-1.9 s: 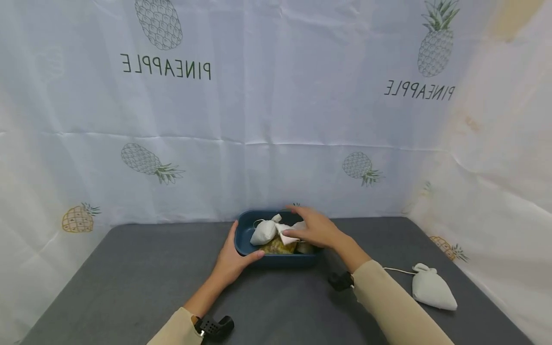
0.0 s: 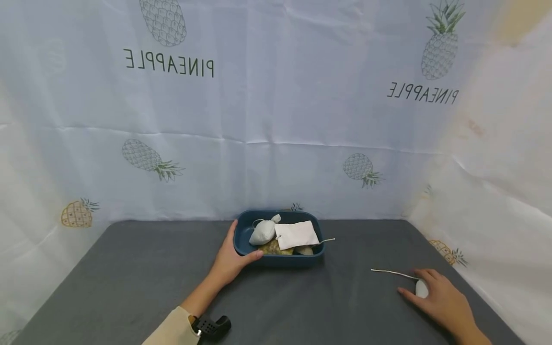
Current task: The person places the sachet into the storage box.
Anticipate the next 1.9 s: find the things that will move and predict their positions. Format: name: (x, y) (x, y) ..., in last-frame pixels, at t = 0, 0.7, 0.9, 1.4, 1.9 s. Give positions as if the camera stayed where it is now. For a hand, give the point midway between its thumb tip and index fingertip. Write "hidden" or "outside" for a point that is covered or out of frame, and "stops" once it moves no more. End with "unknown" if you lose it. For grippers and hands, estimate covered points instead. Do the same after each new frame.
plump white drawstring sachet: (423, 288) (429, 285) (429, 272) (385, 240) (325, 206)
right hand: (408, 286) (419, 290) (416, 278) (378, 246) (312, 212)

